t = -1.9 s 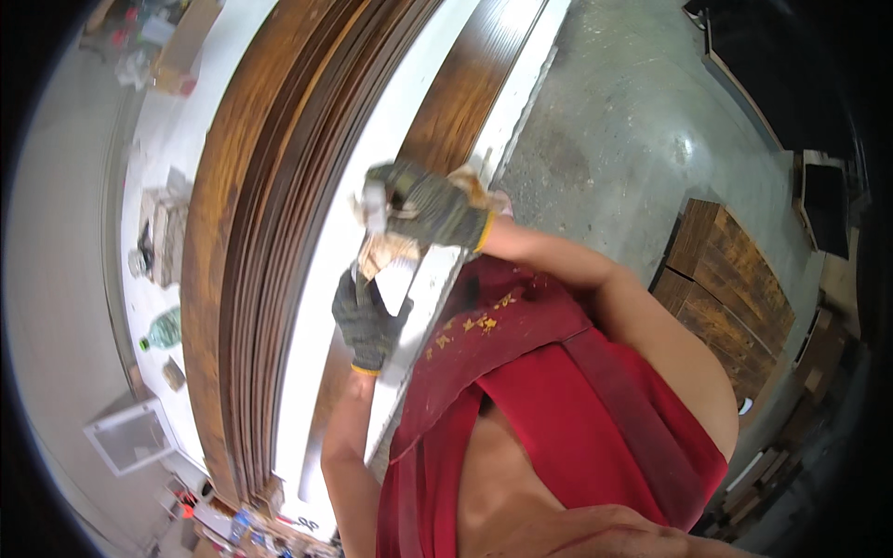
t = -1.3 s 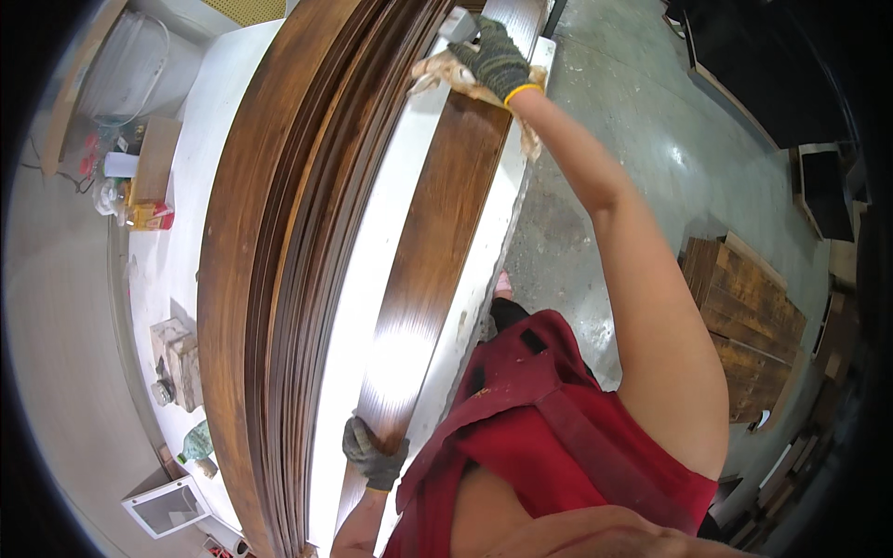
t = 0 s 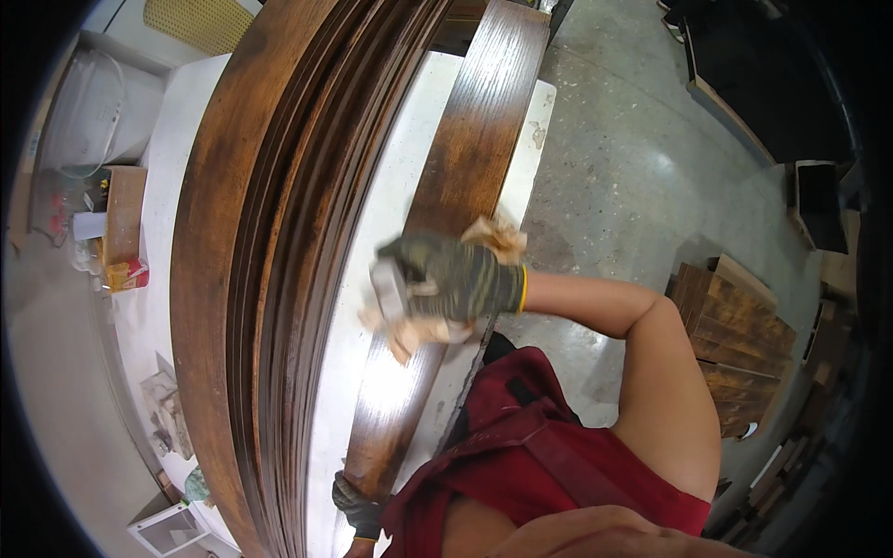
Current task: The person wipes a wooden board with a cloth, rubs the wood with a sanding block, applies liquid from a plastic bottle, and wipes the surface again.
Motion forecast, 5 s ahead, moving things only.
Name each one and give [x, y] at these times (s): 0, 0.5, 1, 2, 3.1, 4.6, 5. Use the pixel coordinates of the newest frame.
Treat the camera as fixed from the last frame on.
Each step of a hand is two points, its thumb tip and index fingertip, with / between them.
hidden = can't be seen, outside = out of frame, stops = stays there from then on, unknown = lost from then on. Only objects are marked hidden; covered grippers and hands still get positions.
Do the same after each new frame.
stained beige cloth: [435, 314] [427, 303] [416, 290] [385, 478] [342, 528] outside [311, 551]
small white sanding block: [388, 289] [382, 269] [374, 245] [385, 293] [346, 429] [318, 493] [317, 495]
left hand: [390, 493]/[336, 475] [392, 497]/[339, 478] [393, 489]/[341, 472] [386, 484]/[371, 474] [353, 529]/[333, 529] outside/[324, 557] [323, 557]/[316, 556]
right hand: [409, 302]/[383, 236] outside [476, 215]/[375, 228] [389, 315]/[387, 293] [354, 441]/[341, 416] [326, 501]/[316, 485] [326, 503]/[316, 488]

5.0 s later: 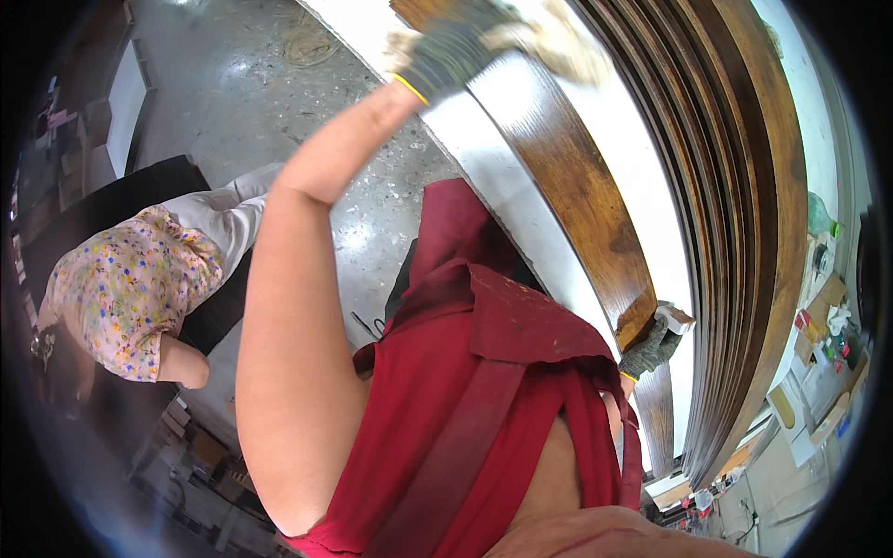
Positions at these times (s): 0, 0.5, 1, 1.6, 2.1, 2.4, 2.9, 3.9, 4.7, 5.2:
stained beige cloth: [541, 42] [366, 48] [613, 332] [549, 214] [533, 252] [544, 246] [551, 238] [511, 257] [449, 243] [485, 251]
small white sanding block: [674, 317] [673, 316] [684, 316] [467, 4] [356, 13] hidden hidden hidden [513, 69] [581, 156]
left hand: [496, 40]/[506, 22] outside [579, 324]/[606, 310] [561, 183]/[562, 162] [552, 215]/[576, 196] [547, 177]/[572, 169] [565, 209]/[579, 193] [547, 229]/[566, 216] [434, 223]/[445, 200] [472, 256]/[481, 232]
right hand: [663, 318]/[676, 316] [660, 318]/[676, 312] [669, 318]/[685, 306] [464, 30]/outside [350, 24]/outside [346, 36]/[370, 9] outside outside [507, 89]/[538, 74] [566, 173]/[597, 163]

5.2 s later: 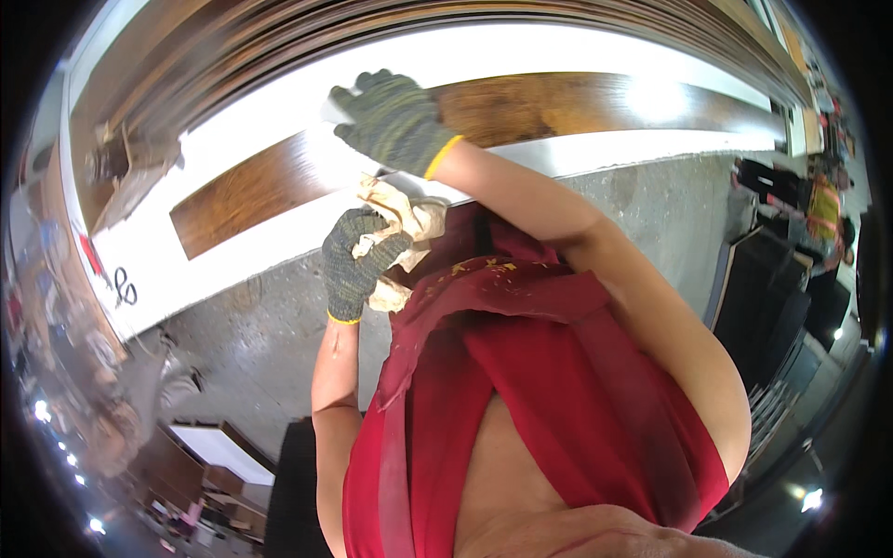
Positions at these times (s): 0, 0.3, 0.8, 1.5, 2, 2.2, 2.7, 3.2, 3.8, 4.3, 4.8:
stained beige cloth: [402, 230] [429, 240] [487, 220] [483, 215] [546, 187] [546, 176] [661, 155] [700, 149] [708, 140] stops
small white sanding block: [339, 109] [521, 74] [474, 85] [562, 76] [617, 83] [699, 93] [695, 90] [719, 96] [764, 110] [771, 123] [777, 136]
left hand: [400, 246]/[382, 228] [421, 236]/[409, 221] [480, 228]/[472, 213] [463, 222]/[462, 209] [526, 191]/[532, 172] [534, 173]/[536, 157] [657, 145]/[656, 132] [698, 138]/[702, 129] [703, 128]/[711, 125] stops
right hand: [352, 128]/[354, 92] [517, 94]/[523, 70] [485, 99]/[493, 70] [561, 87]/[575, 66] [615, 93]/[632, 73] [693, 95]/[706, 89] [699, 97]/[704, 88] [720, 101]/[727, 94] [759, 109]/[760, 113] [782, 124]/[779, 130] [778, 145]/[776, 143]

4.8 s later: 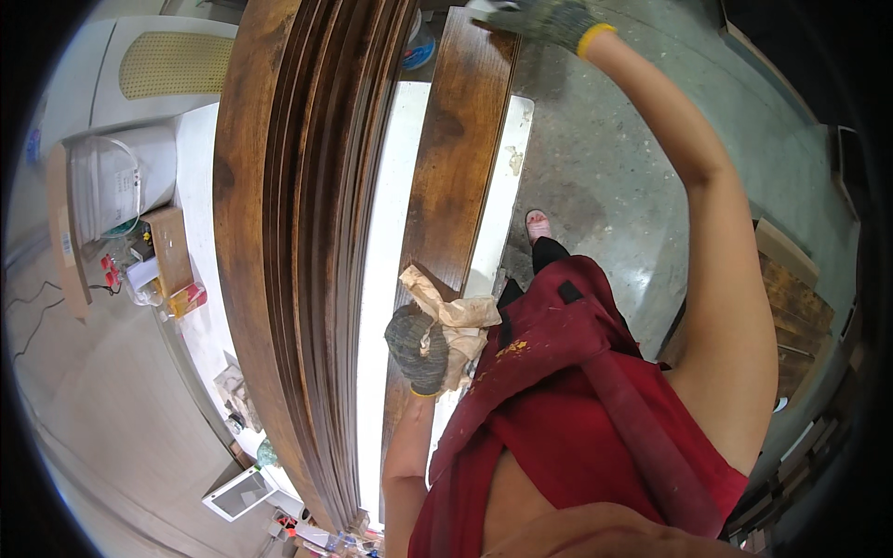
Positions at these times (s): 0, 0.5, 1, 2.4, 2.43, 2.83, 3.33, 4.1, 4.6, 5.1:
stained beige cloth: [455, 318] [454, 321] [460, 325] [413, 442] [413, 444] [438, 459] [481, 456] [473, 476] [483, 464] [475, 477]
small white sanding block: [486, 10] [510, 23] [499, 113] [441, 374] [443, 365] [447, 329] [446, 353] [429, 401] [401, 448] [420, 394]
left hand: [438, 325]/[432, 317] [436, 325]/[426, 315] [436, 331]/[431, 314] [406, 454]/[386, 443] [405, 455]/[385, 444] [419, 472]/[412, 459] [462, 472]/[456, 463] [469, 478]/[460, 470] [472, 470]/[470, 460] [465, 481]/[459, 473]
right hand: [504, 22]/[508, 5] [503, 43]/[516, 14] [511, 136]/[499, 91] [461, 381]/[442, 362] [461, 377]/[443, 359] [460, 334]/[440, 320] [462, 353]/[433, 352] [441, 401]/[417, 402] [411, 443]/[395, 448] [430, 391]/[405, 397]

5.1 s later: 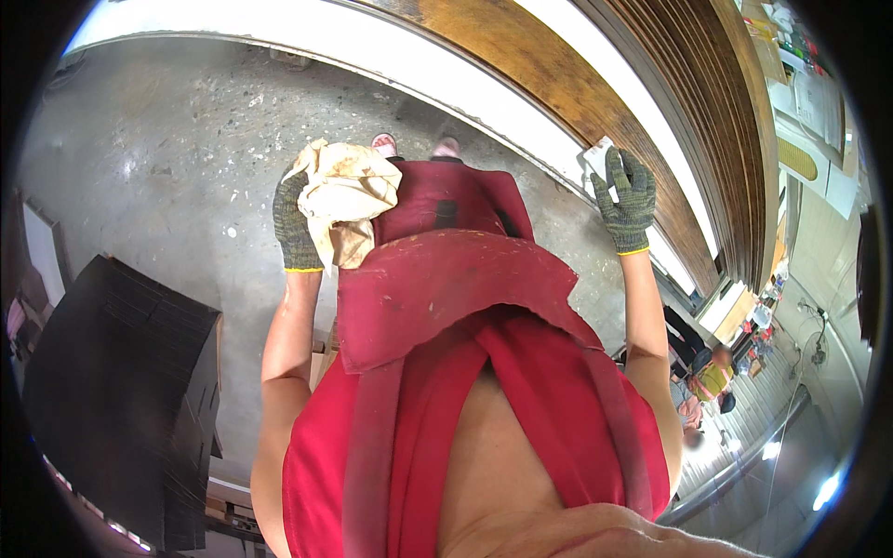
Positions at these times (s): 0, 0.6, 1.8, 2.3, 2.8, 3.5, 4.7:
stained beige cloth: [345, 191] [382, 172] [260, 123] [259, 128] [205, 90] outside outside
small white sanding block: [600, 163] outside outside outside outside outside outside
left hand: [330, 171]/[330, 147] [359, 156]/[353, 136] [234, 131]/[229, 117] [223, 147]/[227, 133] [164, 111]/[175, 92] outside unknown
right hand: [594, 174]/[609, 147] [313, 16]/outside outside unknown

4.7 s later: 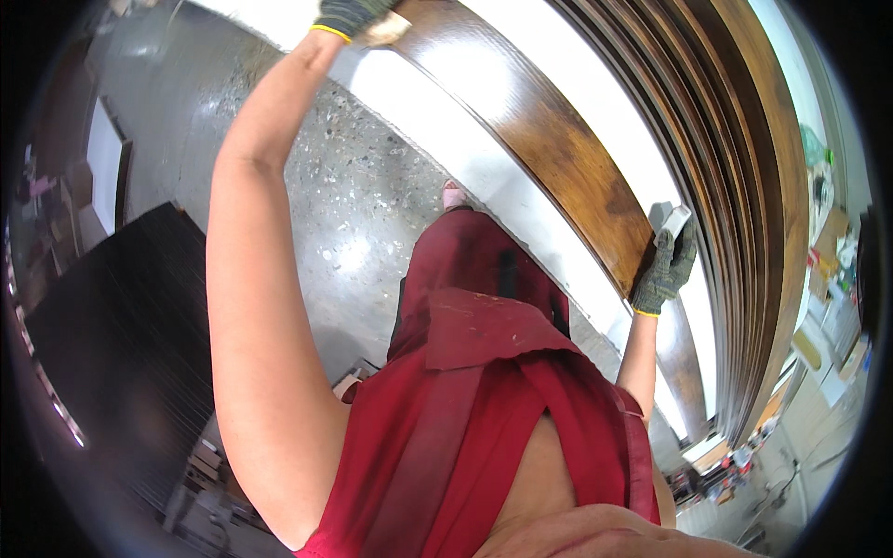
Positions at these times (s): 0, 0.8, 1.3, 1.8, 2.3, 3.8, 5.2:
stained beige cloth: [386, 28] [635, 216] [587, 146] [680, 343] [700, 380] [688, 383] [693, 413]
small white sanding block: [675, 222] [690, 217] [709, 346] [711, 338] [697, 357] [699, 342] [700, 338]
left hand: outside [626, 238]/[634, 213] [575, 164]/[586, 132] [664, 355]/[686, 336] [677, 373]/[700, 340] [690, 354]/[706, 330] [691, 350]/[706, 328]
right hand: [667, 232]/[689, 220] [681, 234]/[701, 222] [706, 351]/[718, 345] [704, 344]/[719, 340] [691, 373]/[706, 355] [686, 382]/[702, 376] [695, 406]/[705, 407]

